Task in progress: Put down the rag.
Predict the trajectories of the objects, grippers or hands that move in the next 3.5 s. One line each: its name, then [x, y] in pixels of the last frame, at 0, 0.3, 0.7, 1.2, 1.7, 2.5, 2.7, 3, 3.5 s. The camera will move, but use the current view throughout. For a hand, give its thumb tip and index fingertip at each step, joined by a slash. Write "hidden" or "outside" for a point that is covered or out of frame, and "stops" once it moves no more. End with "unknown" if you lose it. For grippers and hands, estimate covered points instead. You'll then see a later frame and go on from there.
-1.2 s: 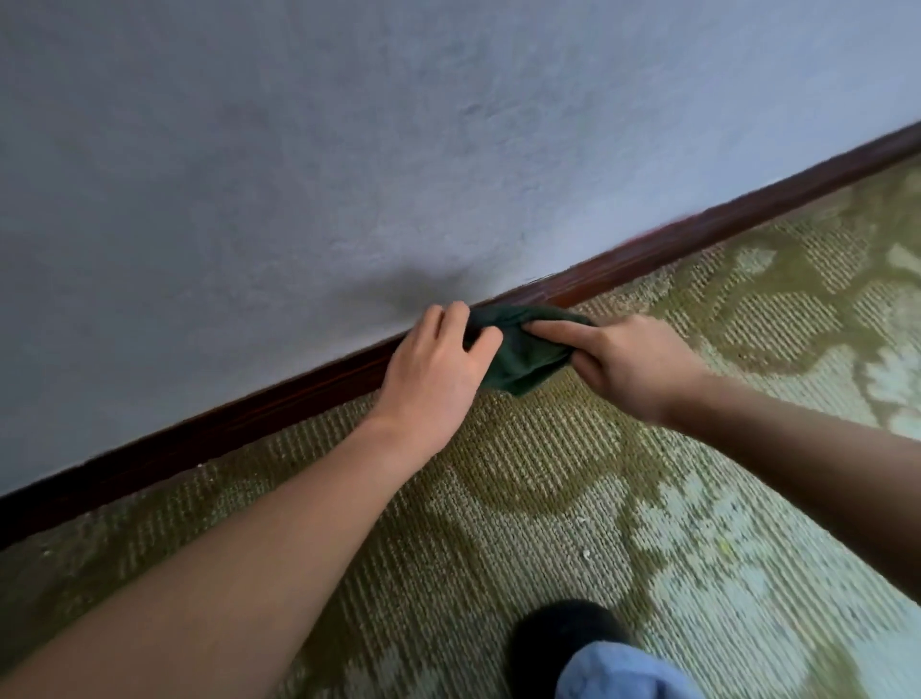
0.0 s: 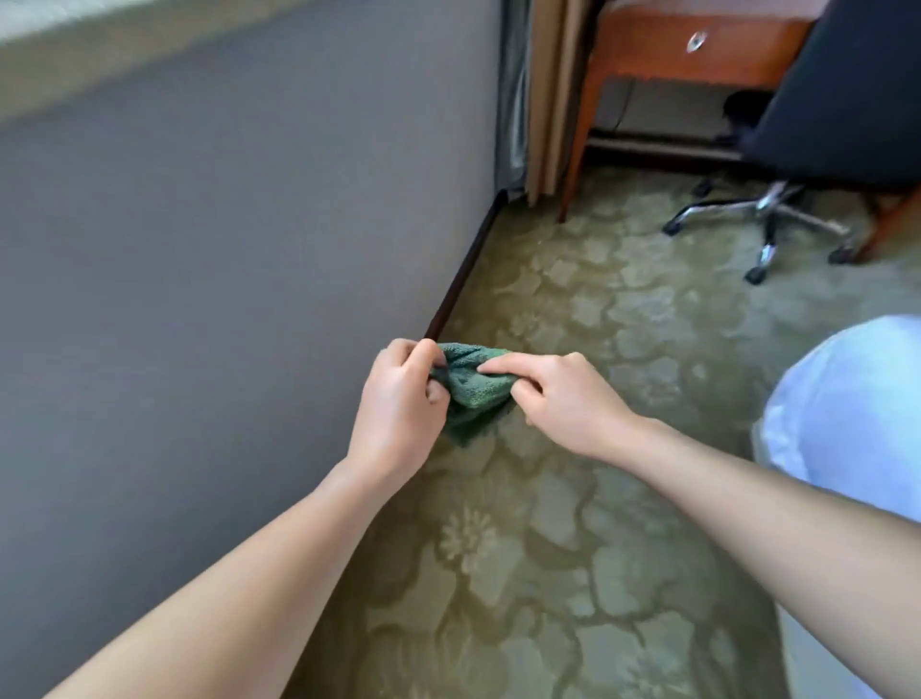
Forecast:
green rag: [472, 386] [640, 131] outside outside outside outside outside outside outside
left hand: [418, 379]/[434, 362] [580, 105]/[599, 92] outside outside outside outside outside outside outside
right hand: [523, 377]/[475, 364] [706, 110]/[643, 103] outside outside outside outside outside outside outside

